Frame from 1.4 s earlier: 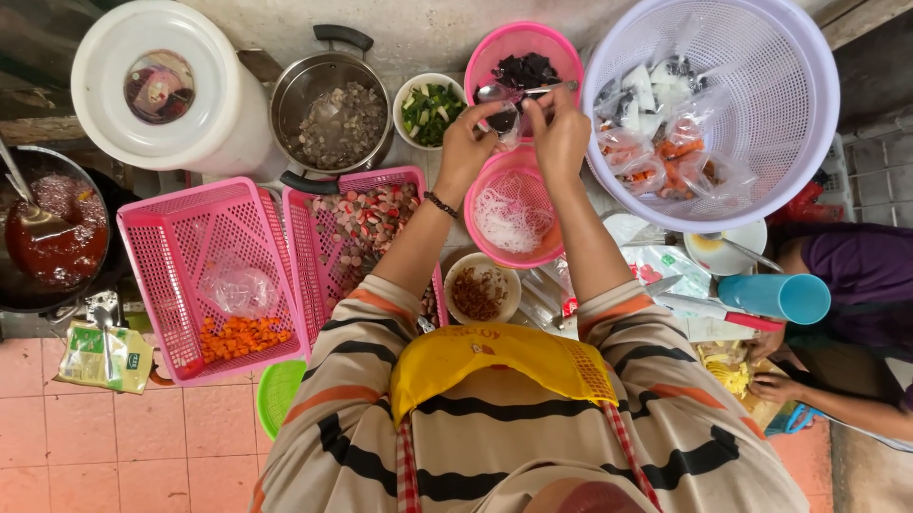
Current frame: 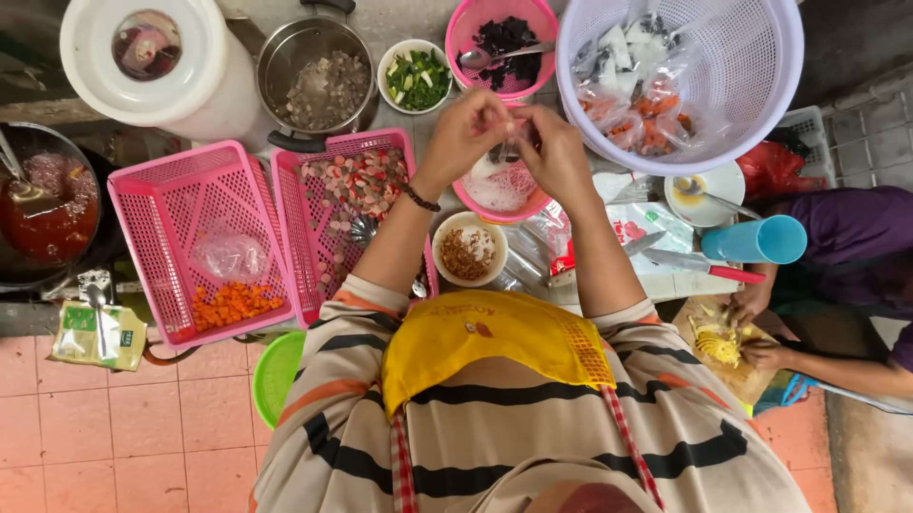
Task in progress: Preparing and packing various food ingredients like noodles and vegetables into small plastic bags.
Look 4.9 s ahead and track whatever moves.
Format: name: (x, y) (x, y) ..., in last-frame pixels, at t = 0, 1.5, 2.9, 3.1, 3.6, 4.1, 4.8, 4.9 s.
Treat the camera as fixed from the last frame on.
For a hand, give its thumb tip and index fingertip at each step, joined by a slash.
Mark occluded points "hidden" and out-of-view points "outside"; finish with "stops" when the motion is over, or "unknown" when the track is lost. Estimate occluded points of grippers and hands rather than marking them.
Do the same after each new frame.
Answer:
small plastic bag of noodles and black mushrooms: (502, 151) (570, 238) (506, 227) (510, 226) (521, 232) (511, 239) (604, 117) hidden
left hand: (512, 126)/(503, 121) (544, 212)/(545, 200) (498, 228)/(504, 229) (501, 226)/(504, 229) (499, 228)/(505, 235) (505, 221)/(510, 225) (517, 201)/(520, 169) (510, 195)/(512, 165)
right hand: (512, 138)/(518, 113) (535, 220)/(531, 202) (507, 228)/(516, 197) (509, 228)/(521, 197) (511, 231)/(518, 210) (516, 222)/(522, 218) (609, 135)/(619, 131) (620, 128)/(634, 118)

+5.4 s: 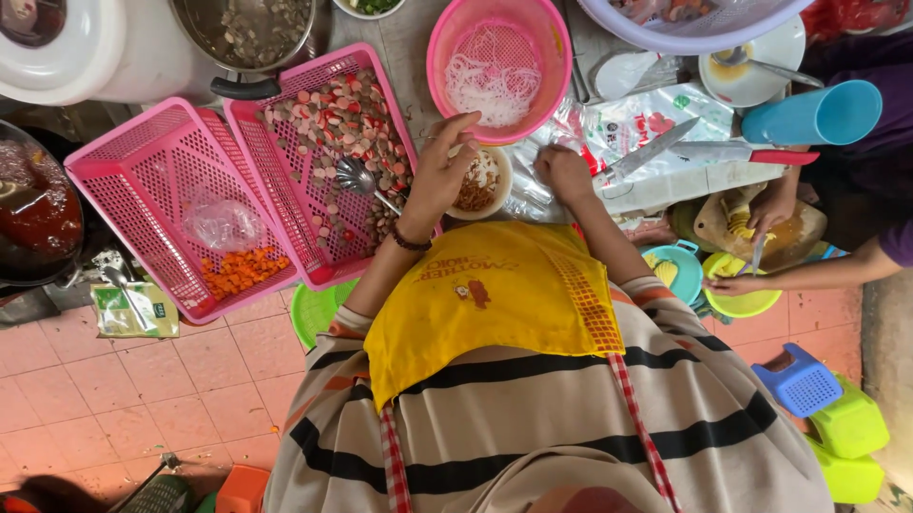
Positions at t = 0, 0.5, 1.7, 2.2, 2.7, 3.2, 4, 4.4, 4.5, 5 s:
small clear plastic bag for noodles: (535, 174) (547, 166) (510, 108) (521, 172) (528, 172) (498, 120) (475, 118) (425, 126) (418, 125) (474, 113)
left hand: (474, 144)/(477, 116) (548, 164)/(544, 149) (454, 74)/(468, 54) (510, 149)/(503, 143) (535, 161)/(505, 147) (521, 147)/(511, 149) (454, 122)/(443, 114) (408, 117)/(405, 108) (402, 119)/(395, 106) (449, 98)/(435, 105)
right hand: (536, 165)/(543, 164) (559, 154)/(557, 149) (565, 124)/(564, 128) (531, 153)/(533, 139) (531, 146)/(545, 146) (544, 119)/(533, 121) (501, 113)/(498, 101) (494, 93)/(478, 85) (507, 96)/(491, 96) (504, 113)/(517, 71)

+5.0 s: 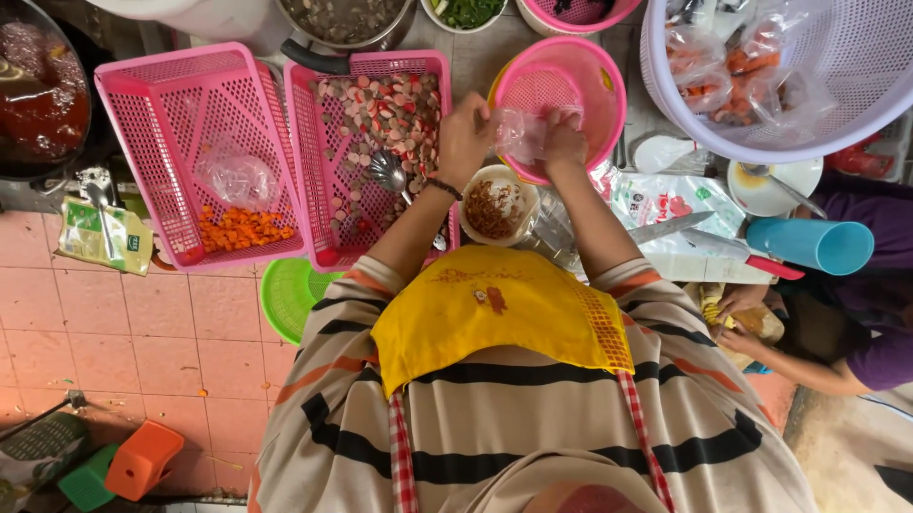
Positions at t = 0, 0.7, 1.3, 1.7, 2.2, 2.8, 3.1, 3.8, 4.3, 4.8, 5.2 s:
small clear plastic bag for noodles: (516, 134) (522, 139) (567, 120) (553, 113) (549, 114) (548, 116) (547, 118) (516, 77) (518, 84) (557, 94) (558, 98)
left hand: (498, 114)/(483, 115) (504, 119)/(494, 118) (548, 110)/(566, 89) (536, 129)/(547, 94) (532, 127)/(544, 94) (543, 124)/(555, 93) (541, 113)/(546, 98) (492, 69)/(508, 36) (504, 78)/(520, 50) (541, 98)/(563, 71) (541, 101)/(561, 70)
right hand: (530, 143)/(552, 110) (524, 131)/(517, 123) (570, 102)/(563, 94) (576, 77)/(555, 81) (592, 65)/(561, 88) (562, 111)/(574, 99) (557, 101)/(568, 96) (524, 108)/(523, 89) (549, 111)/(538, 112) (527, 133)/(546, 110) (509, 131)/(515, 117)

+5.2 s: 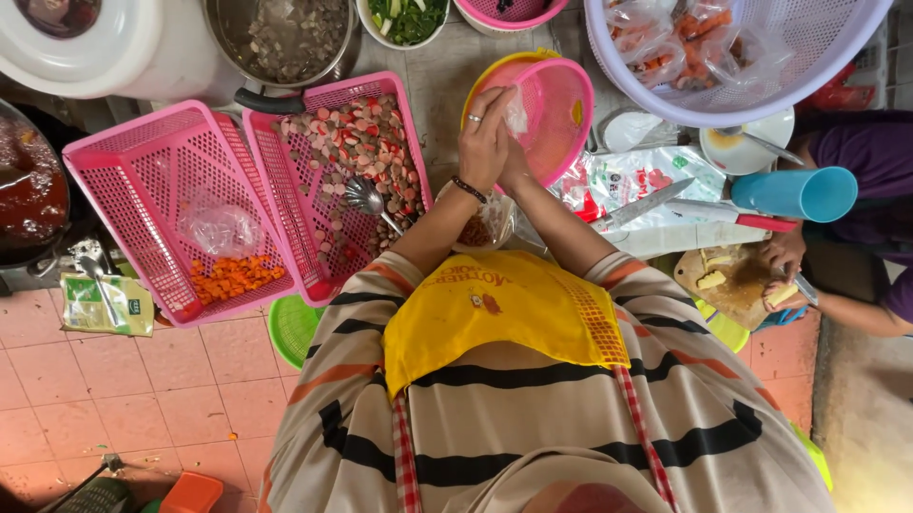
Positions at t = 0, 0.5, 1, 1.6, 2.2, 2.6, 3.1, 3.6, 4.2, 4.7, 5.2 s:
small clear plastic bag for noodles: (515, 113) (478, 108) (509, 136) (493, 122) (492, 113) (470, 82) (452, 95) (470, 98) (488, 98) (471, 97) (461, 105)
round pink noodle colander: (531, 124) (500, 116) (500, 115) (500, 115) (500, 115) (502, 115) (488, 101) (506, 112) (525, 107) (507, 114) (493, 119)
left hand: (499, 118)/(513, 87) (455, 96)/(456, 71) (492, 126)/(505, 106) (496, 127)/(495, 122) (478, 121)/(489, 101) (452, 88)/(461, 61) (430, 92)/(432, 64) (449, 106)/(454, 73) (474, 102)/(482, 71) (459, 106)/(462, 68) (451, 97)/(459, 82)
right hand: (479, 147)/(484, 132) (487, 131)/(473, 128) (513, 111)/(502, 112) (526, 89)/(509, 95) (525, 90)/(509, 104) (520, 124)/(520, 117) (504, 121)/(498, 116) (496, 114)/(488, 88) (500, 111)/(512, 105) (458, 144)/(457, 130) (502, 120)/(492, 116)

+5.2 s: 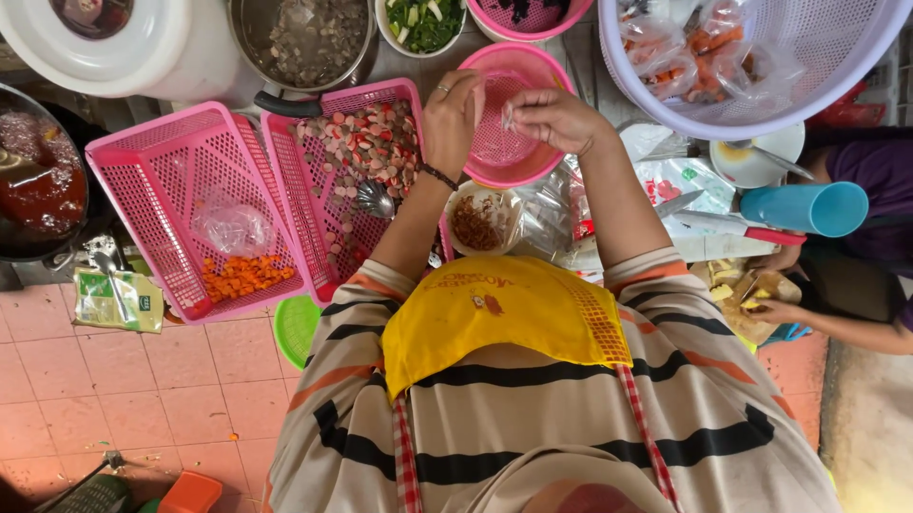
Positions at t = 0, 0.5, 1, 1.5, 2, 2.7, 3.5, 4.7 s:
small clear plastic bag for noodles: (478, 100) (499, 97) (486, 93) (450, 31) (445, 77) stops
empty clear plastic bag: hidden hidden hidden hidden hidden (540, 211) (556, 209) (542, 191)
round pink noodle colander: (511, 114) (511, 114) (511, 114) (509, 108) (556, 95) stops
left hand: (468, 92)/(476, 77) (480, 99)/(492, 72) (466, 78)/(479, 57) (427, 34)/(429, 6) (407, 79)/(403, 60) (525, 176)/(535, 157) (534, 186)/(539, 183) (532, 176)/(515, 178)
right hand: (518, 117)/(508, 112) (511, 102)/(504, 86) (504, 89)/(505, 74) (548, 133)/(582, 99) (610, 133)/(631, 113) (530, 206)/(537, 191) (582, 177)/(572, 172) (559, 166)/(565, 170)

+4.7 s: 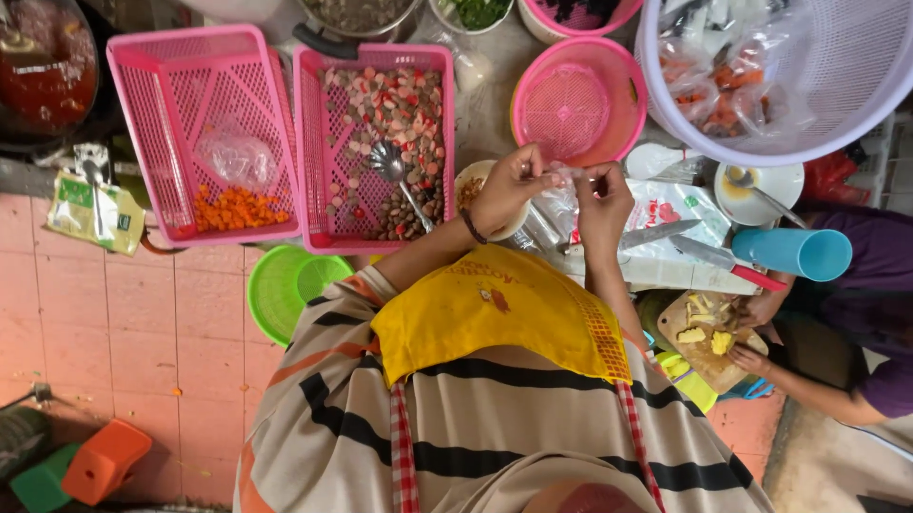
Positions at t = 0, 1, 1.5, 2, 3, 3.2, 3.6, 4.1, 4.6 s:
metal spoon: hidden hidden hidden outside outside outside (707, 202) (595, 142) (606, 152)
empty clear plastic bag: (559, 195) (540, 173) (526, 171) (436, 140) hidden hidden hidden (444, 130) (435, 137)
round pink noodle colander: (578, 104) (578, 104) (578, 104) (578, 104) (578, 104) (615, 118) (584, 31) (540, 6) (524, 29)
round pink colander of black mushrooms: (581, 11) (581, 11) (581, 11) (581, 11) outside outside (737, 179) (624, 129) (627, 142)
left hand: (554, 178)/(537, 176) (540, 166)/(532, 150) (517, 159)/(517, 165) (422, 142)/(419, 138) (574, 128)/(528, 149) (555, 124)/(536, 139) (497, 64)/(490, 95) (437, 52)/(434, 89) (427, 66)/(417, 95)
right hand: (580, 174)/(585, 179) (555, 180)/(552, 171) (542, 177)/(527, 169) outside outside (719, 52)/(754, 23) (769, 242)/(795, 229) (644, 170)/(662, 166) (656, 172)/(674, 175)

